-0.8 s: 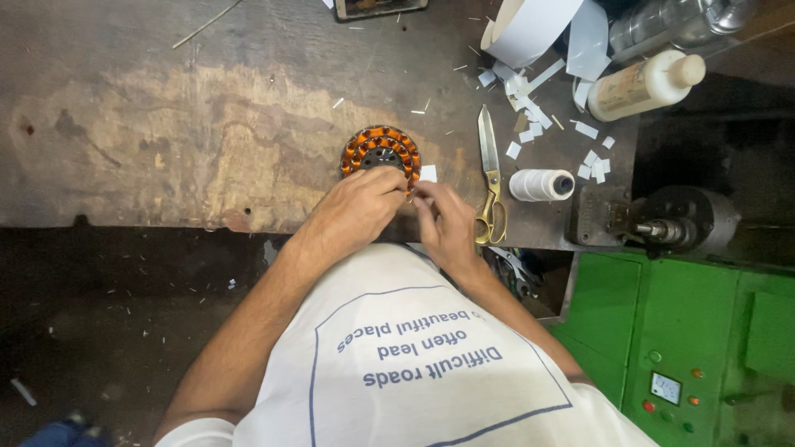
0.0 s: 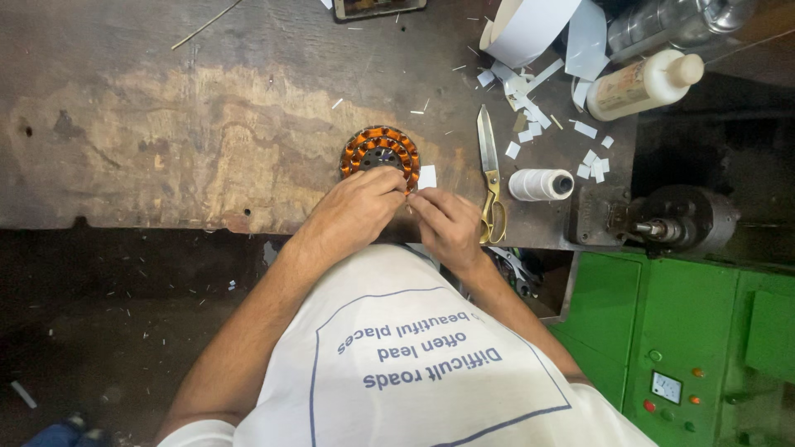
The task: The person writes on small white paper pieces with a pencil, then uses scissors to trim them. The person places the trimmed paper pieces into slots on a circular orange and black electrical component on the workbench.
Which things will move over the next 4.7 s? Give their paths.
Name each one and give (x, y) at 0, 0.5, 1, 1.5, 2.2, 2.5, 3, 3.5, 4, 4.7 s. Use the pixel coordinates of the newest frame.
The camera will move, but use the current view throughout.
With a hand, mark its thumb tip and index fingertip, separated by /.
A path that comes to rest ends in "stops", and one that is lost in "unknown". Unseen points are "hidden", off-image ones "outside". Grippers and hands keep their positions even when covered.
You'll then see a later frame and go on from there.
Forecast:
thin copper wire leads: (410, 192) (409, 193) (409, 193) (407, 195) (408, 195) (408, 195) (407, 196) (408, 196) (409, 193) (441, 192)
left hand: (398, 205)/(398, 201) (395, 207)/(398, 202) (394, 208)/(394, 207) (397, 210)/(395, 207) (397, 207)/(395, 203) (394, 206)/(397, 202) (392, 208)/(395, 205) (395, 206)/(396, 204) (399, 206)/(398, 205) (416, 210)/(413, 204)
right hand: (416, 208)/(414, 199) (419, 206)/(419, 197) (413, 197)/(406, 206) (412, 210)/(413, 204) (415, 205)/(417, 200) (414, 205)/(411, 209) (415, 206)/(411, 214) (414, 210)/(415, 206) (414, 215)/(417, 202) (455, 183)/(446, 194)

